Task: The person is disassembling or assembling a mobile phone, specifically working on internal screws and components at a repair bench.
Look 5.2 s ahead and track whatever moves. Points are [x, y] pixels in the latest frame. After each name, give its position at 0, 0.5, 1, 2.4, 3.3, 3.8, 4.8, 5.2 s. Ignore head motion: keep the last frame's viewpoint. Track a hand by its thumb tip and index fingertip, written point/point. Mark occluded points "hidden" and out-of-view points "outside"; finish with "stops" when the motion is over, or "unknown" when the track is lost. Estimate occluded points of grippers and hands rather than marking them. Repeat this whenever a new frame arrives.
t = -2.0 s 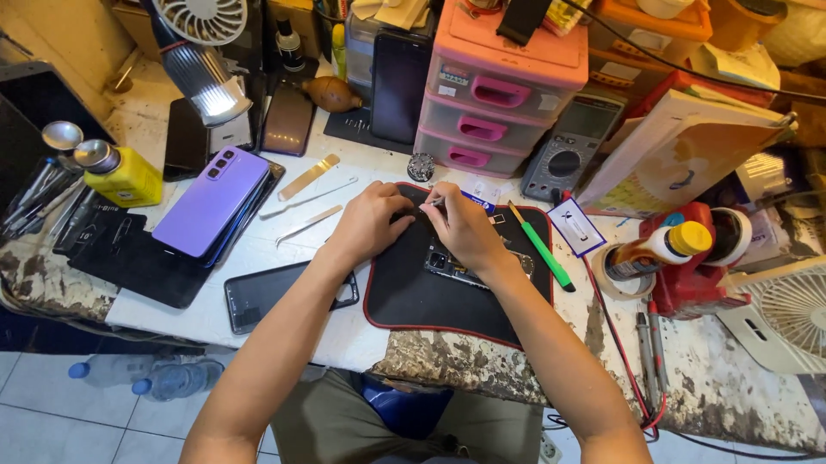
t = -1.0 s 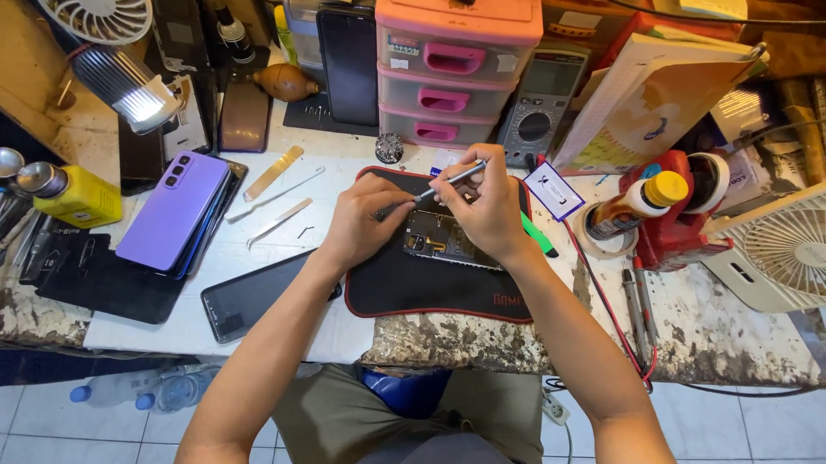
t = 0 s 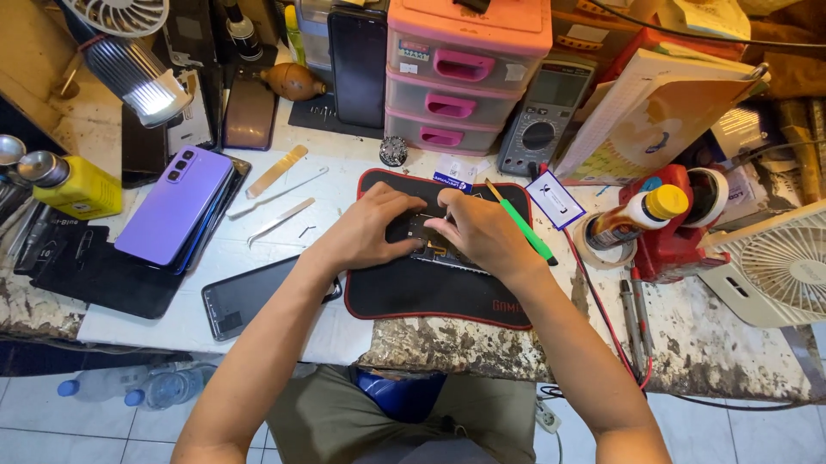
silver precision screwdriver: [448, 215] [441, 211] [435, 207] [424, 190] [435, 180] [423, 193] [432, 209] [427, 213]
left hand: [418, 244]/[423, 208] [416, 260]/[418, 179] [418, 261]/[415, 175] [369, 197]/[377, 190] [398, 204]/[397, 194] [393, 205]/[390, 201] [382, 189]/[387, 186] [383, 203]/[391, 197]
right hand: [437, 220]/[444, 205] [423, 226]/[435, 199] [435, 218]/[427, 198] [412, 193]/[425, 179] [424, 173]/[453, 161] [409, 188]/[430, 180] [425, 217]/[424, 196] [412, 232]/[418, 207]

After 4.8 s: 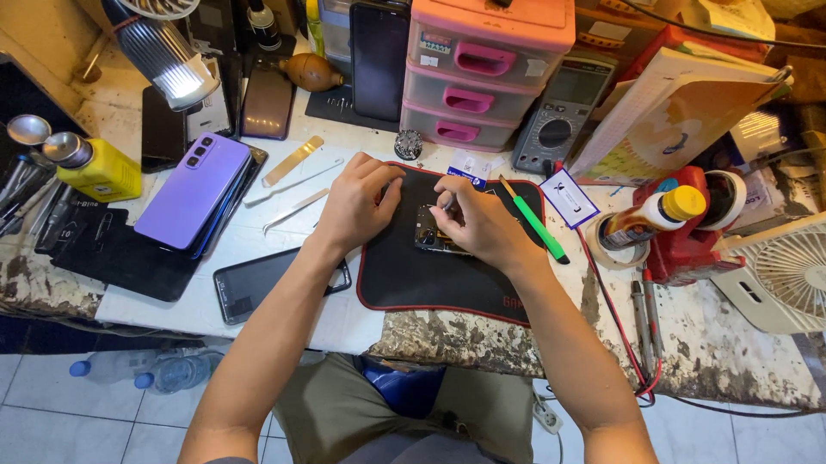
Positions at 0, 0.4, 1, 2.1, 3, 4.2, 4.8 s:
silver precision screwdriver: [447, 201] [442, 205] [439, 207] [439, 203] [411, 182] [456, 177] [451, 178]
left hand: [398, 180]/[402, 178] [398, 194]/[406, 188] [387, 211]/[421, 196] [392, 210]/[421, 204] [374, 198]/[388, 199] [404, 192]/[412, 191] [404, 194]/[409, 193]
right hand: [439, 210]/[440, 188] [427, 224]/[433, 198] [424, 217]/[437, 196] [434, 212]/[438, 191] [403, 189]/[413, 173] [445, 174]/[476, 158] [440, 180]/[469, 158]

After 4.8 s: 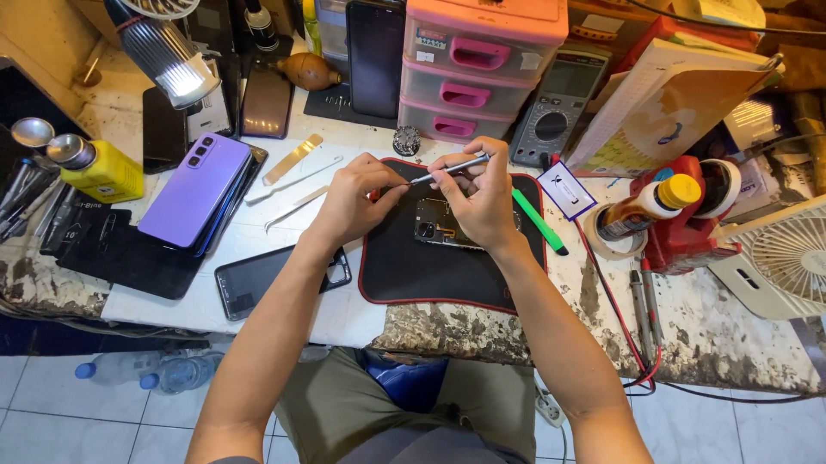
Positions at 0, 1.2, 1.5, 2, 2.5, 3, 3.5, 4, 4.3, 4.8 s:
silver precision screwdriver: [449, 170] [458, 202] [450, 208] [452, 205] [451, 204] [449, 203] [416, 176] [412, 174] [424, 171] [451, 167]
left hand: [403, 187]/[408, 187] [400, 180]/[402, 176] [423, 240]/[431, 181] [424, 244]/[434, 166] [423, 244]/[433, 168] [424, 244]/[432, 173] [381, 201]/[402, 206] [382, 191]/[384, 188] [392, 191]/[395, 185] [400, 185]/[403, 181]
right hand: [438, 173]/[467, 151] [450, 207]/[450, 190] [442, 218]/[442, 198] [437, 213]/[449, 195] [440, 224]/[444, 190] [440, 212]/[444, 189] [411, 180]/[419, 163] [404, 174]/[413, 160] [417, 170]/[434, 155] [443, 161]/[469, 146]

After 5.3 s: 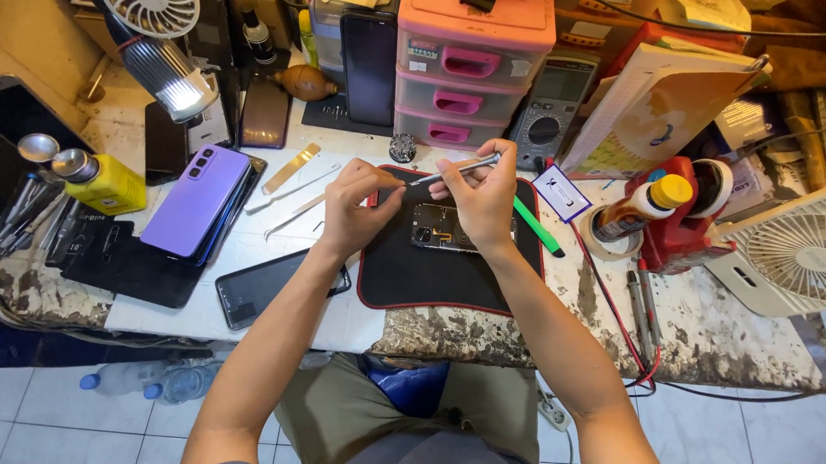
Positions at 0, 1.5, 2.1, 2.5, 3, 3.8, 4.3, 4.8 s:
silver precision screwdriver: [454, 169] [441, 231] [441, 222] [442, 218] [440, 218] [510, 172] [518, 167] [524, 167]
opened phone with exposed internals: [462, 229] [462, 229] [462, 229] [462, 229] [462, 229] [460, 225] [460, 231] [456, 246]
left hand: [401, 187]/[403, 185] [387, 181]/[395, 179] [418, 247]/[429, 177] [418, 246]/[429, 176] [418, 245]/[425, 173] [417, 245]/[426, 180] [421, 257]/[436, 198] [413, 267]/[429, 210]
right hand: [445, 161]/[477, 151] [427, 233]/[444, 222] [435, 236]/[436, 216] [439, 230]/[434, 209] [440, 232]/[436, 211] [502, 170]/[528, 132] [507, 166]/[536, 132] [518, 166]/[545, 132]

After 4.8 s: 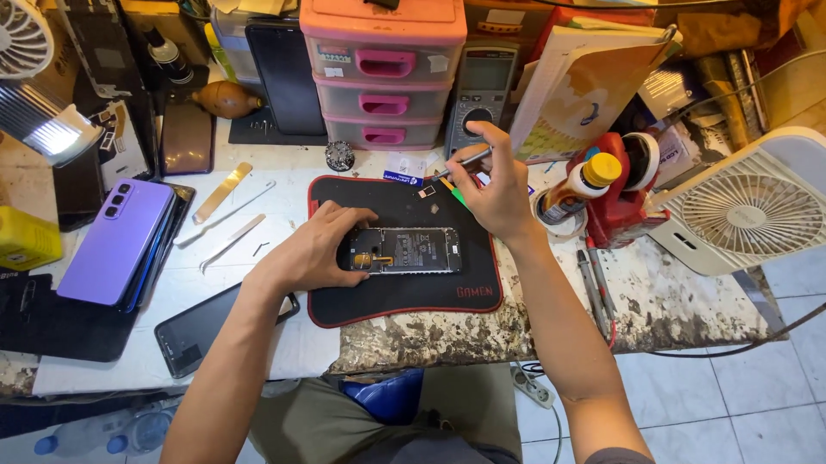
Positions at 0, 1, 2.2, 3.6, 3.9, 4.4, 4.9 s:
silver precision screwdriver: [458, 164] [500, 153] [374, 185] [351, 204] [355, 196] [401, 179] [414, 172]
left hand: [362, 279]/[372, 217] [428, 208]/[431, 205] [199, 412]/[198, 442] [247, 415]/[241, 418] [278, 321]/[283, 332] [359, 209]/[360, 197] [359, 192]/[361, 186]
right hand: [453, 163]/[472, 126] [482, 154]/[503, 119] [368, 184]/[367, 152] [347, 209]/[333, 184] [348, 198]/[346, 169] [388, 179]/[409, 145] [405, 163]/[437, 138]

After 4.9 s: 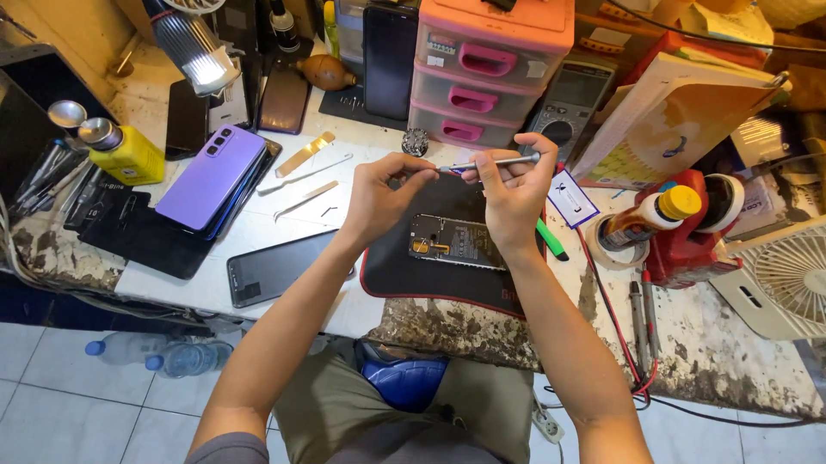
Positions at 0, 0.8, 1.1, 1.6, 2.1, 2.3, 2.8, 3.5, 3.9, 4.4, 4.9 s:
silver precision screwdriver: [489, 164] [474, 172] [472, 173] [516, 158] [530, 158] [466, 191] [435, 203] [428, 201] stops
opened phone with exposed internals: [461, 242] [461, 242] [461, 242] [459, 240] [468, 222] stops
left hand: [434, 172]/[436, 168] [426, 168]/[430, 157] [427, 169]/[429, 158] [448, 258]/[457, 186] [458, 252]/[466, 185] [394, 183]/[399, 159] [385, 173]/[390, 151] [382, 172]/[387, 155] [402, 235]/[410, 160] [411, 246]/[408, 149] [410, 246]/[410, 148]
right hand: [484, 153]/[520, 136] [473, 163]/[494, 167] [473, 163]/[494, 169] [528, 144]/[541, 154] [525, 143]/[564, 138] [455, 190]/[472, 173] [426, 209]/[430, 195] [412, 209]/[426, 192] [407, 212]/[420, 192] [407, 221]/[408, 194] [409, 213]/[423, 187]

